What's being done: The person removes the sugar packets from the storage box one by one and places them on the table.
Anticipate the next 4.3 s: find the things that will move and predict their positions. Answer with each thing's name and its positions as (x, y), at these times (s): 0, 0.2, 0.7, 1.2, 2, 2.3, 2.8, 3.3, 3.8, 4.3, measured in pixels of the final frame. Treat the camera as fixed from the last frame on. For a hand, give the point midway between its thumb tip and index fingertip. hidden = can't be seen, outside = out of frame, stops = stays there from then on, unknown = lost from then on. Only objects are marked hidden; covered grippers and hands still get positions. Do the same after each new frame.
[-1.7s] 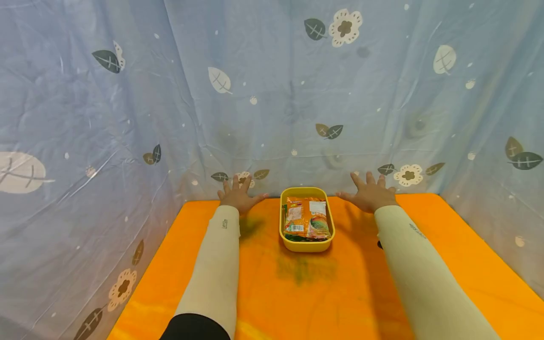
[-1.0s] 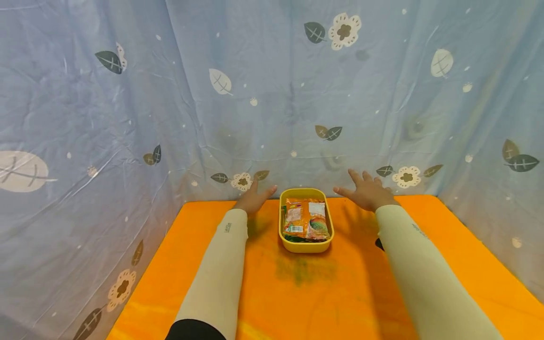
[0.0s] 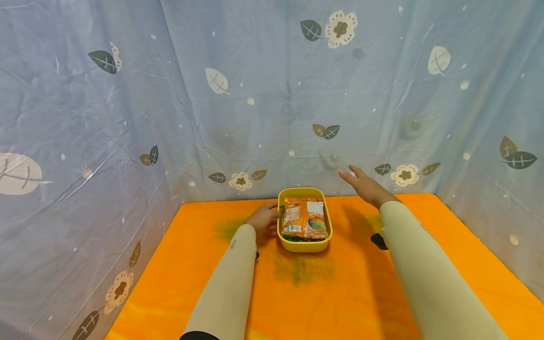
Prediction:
right hand: (348, 169) (346, 169) (338, 170) (325, 182) (308, 195) (302, 197) (302, 198) (300, 204) stops

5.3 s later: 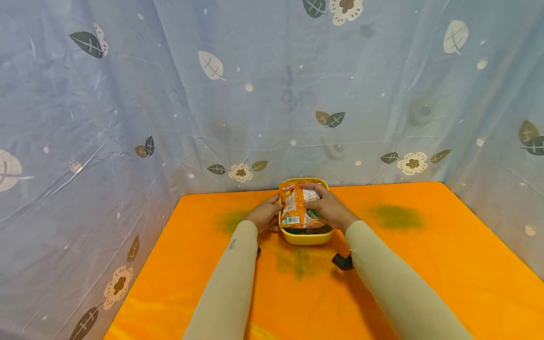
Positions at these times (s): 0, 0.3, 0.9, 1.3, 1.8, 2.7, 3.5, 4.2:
orange candy packet: (302, 206) (310, 197) (331, 193) (343, 194) (352, 197) (352, 206) stops
right hand: (303, 194) (313, 187) (335, 183) (348, 185) (358, 188) (354, 198) (358, 199) (367, 199)

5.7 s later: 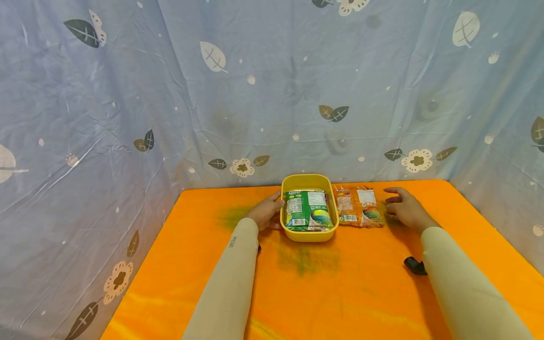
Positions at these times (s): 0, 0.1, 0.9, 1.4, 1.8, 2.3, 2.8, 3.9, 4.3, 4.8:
right hand: (389, 197) (388, 196) (364, 187) (342, 181) (321, 186) (308, 194) (304, 194) (312, 193) (302, 196) (301, 199)

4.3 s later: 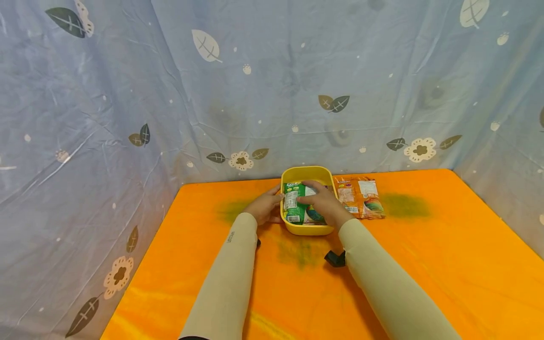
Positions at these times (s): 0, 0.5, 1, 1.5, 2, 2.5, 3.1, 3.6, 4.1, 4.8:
green candy packet: (305, 203) (304, 203) (303, 201) (304, 199) (305, 197) (307, 189) (333, 178) (353, 176) (376, 183) (390, 194)
right hand: (302, 189) (301, 192) (300, 191) (303, 187) (303, 185) (308, 177) (334, 165) (353, 163) (376, 170) (390, 181)

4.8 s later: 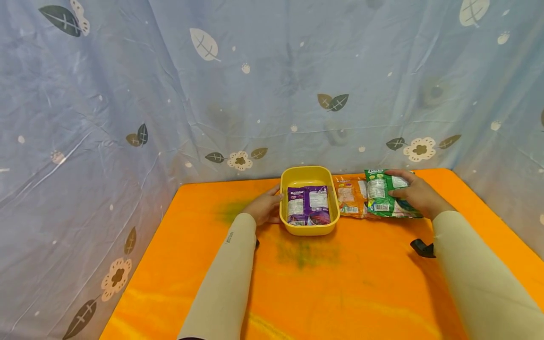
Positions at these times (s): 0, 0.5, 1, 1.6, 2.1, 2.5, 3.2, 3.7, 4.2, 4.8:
green candy packet: (390, 194) (404, 201) stops
right hand: (390, 181) (400, 187) (400, 187) (404, 187) (411, 190) (423, 192) (432, 184) (423, 175) (403, 167) (374, 164)

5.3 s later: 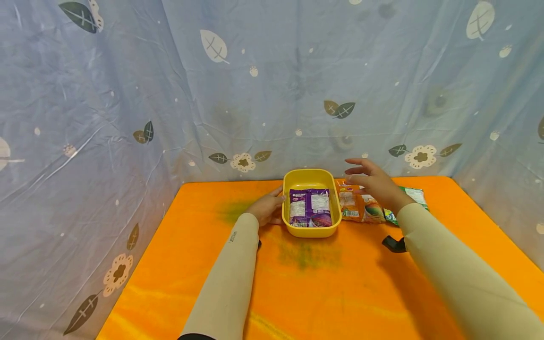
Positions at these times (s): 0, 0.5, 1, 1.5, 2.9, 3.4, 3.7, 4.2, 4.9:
right hand: (348, 168) (328, 175) (311, 191) (310, 193) (315, 188) (300, 197) (300, 200) (300, 199) (302, 195)

